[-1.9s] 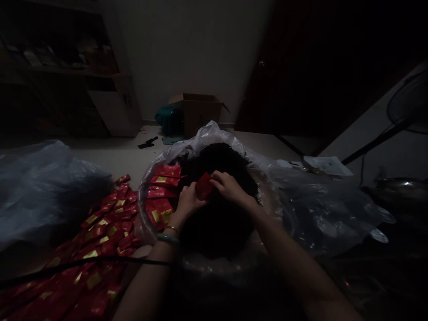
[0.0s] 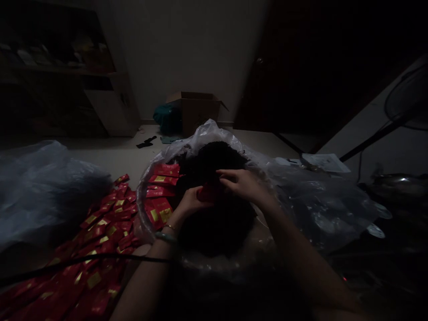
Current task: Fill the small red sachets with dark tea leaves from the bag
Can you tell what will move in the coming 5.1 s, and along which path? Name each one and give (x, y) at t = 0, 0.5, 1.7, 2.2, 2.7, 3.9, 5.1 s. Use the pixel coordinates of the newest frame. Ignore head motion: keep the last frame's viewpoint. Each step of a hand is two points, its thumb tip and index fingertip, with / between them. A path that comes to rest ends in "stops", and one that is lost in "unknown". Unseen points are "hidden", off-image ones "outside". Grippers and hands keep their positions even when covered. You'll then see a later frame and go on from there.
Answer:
small red sachet: (207, 193) (205, 191) (211, 191) (209, 186) (198, 186) (204, 192) (204, 195)
left hand: (213, 206)/(210, 193) (213, 204)/(209, 193) (215, 208)/(215, 195) (214, 200)/(211, 189) (208, 193)/(204, 183) (203, 181)/(202, 182) (213, 194)/(210, 190)
right hand: (221, 181)/(213, 175) (211, 187)/(207, 190) (215, 203)/(210, 195) (213, 196)/(211, 189) (216, 173)/(217, 172) (207, 184)/(210, 186) (242, 201)/(239, 192)

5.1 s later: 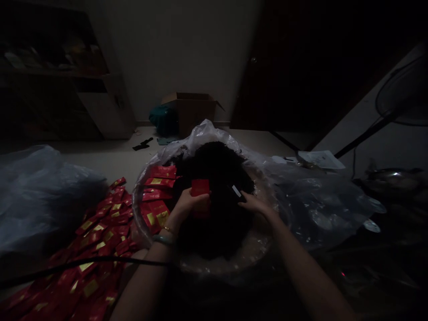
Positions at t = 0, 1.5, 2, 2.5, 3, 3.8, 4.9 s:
small red sachet: (201, 196) (205, 204) (206, 205) (207, 208) (206, 210) (206, 206) (211, 197)
black corded handheld heat sealer: (241, 197) (217, 193) (216, 192) (217, 191) (217, 192) (234, 200) (241, 207)
left hand: (210, 195)/(207, 192) (216, 206)/(212, 203) (216, 207)/(212, 204) (213, 197)/(213, 196) (211, 195)/(209, 198) (209, 192)/(209, 195) (207, 195)/(204, 186)
right hand: (240, 201)/(237, 192) (214, 196)/(213, 195) (213, 194)/(212, 194) (215, 193)/(214, 194) (215, 195)/(214, 196) (226, 197)/(227, 192) (218, 196)/(216, 193)

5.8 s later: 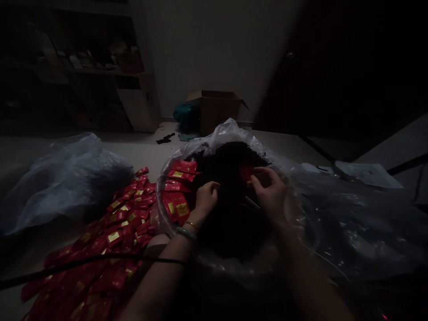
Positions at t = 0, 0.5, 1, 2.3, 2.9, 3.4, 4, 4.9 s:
small red sachet: hidden hidden (187, 177) (226, 184) (227, 189) (224, 194) (221, 196) (205, 187)
left hand: (214, 188)/(220, 186) (190, 182)/(192, 176) (187, 178)/(189, 172) (221, 192)/(223, 176) (222, 191)/(223, 184) (223, 199)/(224, 188) (214, 200)/(219, 190) (206, 193)/(206, 180)
right hand: (247, 175)/(250, 170) (208, 182)/(206, 180) (194, 194)/(194, 194) (226, 187)/(225, 187) (221, 191)/(221, 188) (225, 183)/(220, 190) (225, 181)/(212, 190) (244, 197)/(241, 193)

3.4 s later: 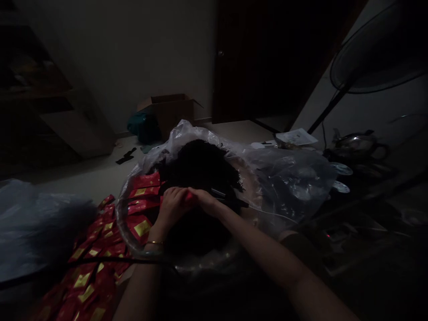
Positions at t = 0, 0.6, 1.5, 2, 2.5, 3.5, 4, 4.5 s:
small red sachet: (189, 197) (187, 200) (171, 197) (172, 194) (173, 195) (177, 194) stops
left hand: (191, 201)/(189, 191) (183, 206)/(185, 194) (174, 202)/(170, 190) (175, 199)/(170, 188) (177, 200)/(173, 189) (184, 199)/(178, 188) stops
right hand: (185, 187)/(183, 195) (184, 185)/(175, 198) (211, 192)/(207, 189) (179, 204)/(178, 188) (190, 205)/(185, 199) (180, 191)/(172, 183) (191, 194)/(182, 181) (205, 193)/(198, 193)

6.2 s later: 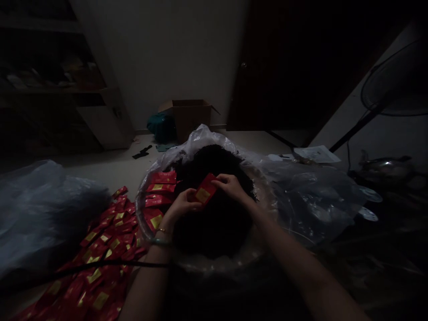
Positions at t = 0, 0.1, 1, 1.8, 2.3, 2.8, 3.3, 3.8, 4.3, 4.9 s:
small red sachet: (205, 190) (206, 190) (201, 199) (202, 193) (195, 190) (194, 190) (197, 198) (200, 201) (200, 198) (203, 201)
black corded handheld heat sealer: (247, 199) (247, 199) (247, 199) (247, 199) (247, 199) (247, 199) (247, 199) (247, 199) (246, 196) (234, 188)
left hand: (203, 205)/(200, 194) (203, 208)/(202, 197) (208, 200)/(209, 195) (207, 204)/(203, 189) (203, 196)/(196, 183) (202, 193)/(189, 179) (197, 186)/(196, 187) (201, 188)/(199, 188) (210, 198)/(207, 194) (214, 204)/(211, 199)
right hand: (211, 181)/(214, 185) (213, 180)/(215, 184) (201, 189)/(199, 191) (202, 204)/(201, 198) (209, 179)/(209, 177) (200, 188)/(195, 181) (201, 187)/(203, 185) (201, 188)/(203, 189) (236, 194)/(239, 187) (228, 192)/(227, 182)

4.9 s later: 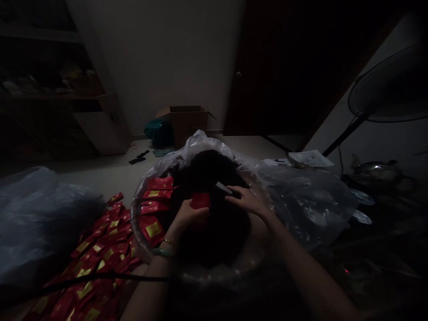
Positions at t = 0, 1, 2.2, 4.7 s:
small red sachet: (200, 208) (202, 212) (202, 216) hidden
black corded handheld heat sealer: (231, 193) (216, 202) (217, 201) (233, 209)
left hand: (210, 210)/(207, 205) (214, 215)/(212, 210) (204, 199)/(205, 195) (176, 226)/(171, 212)
right hand: (225, 198)/(223, 187) (211, 210)/(206, 198) (211, 205)/(207, 198) (193, 204)/(191, 202)

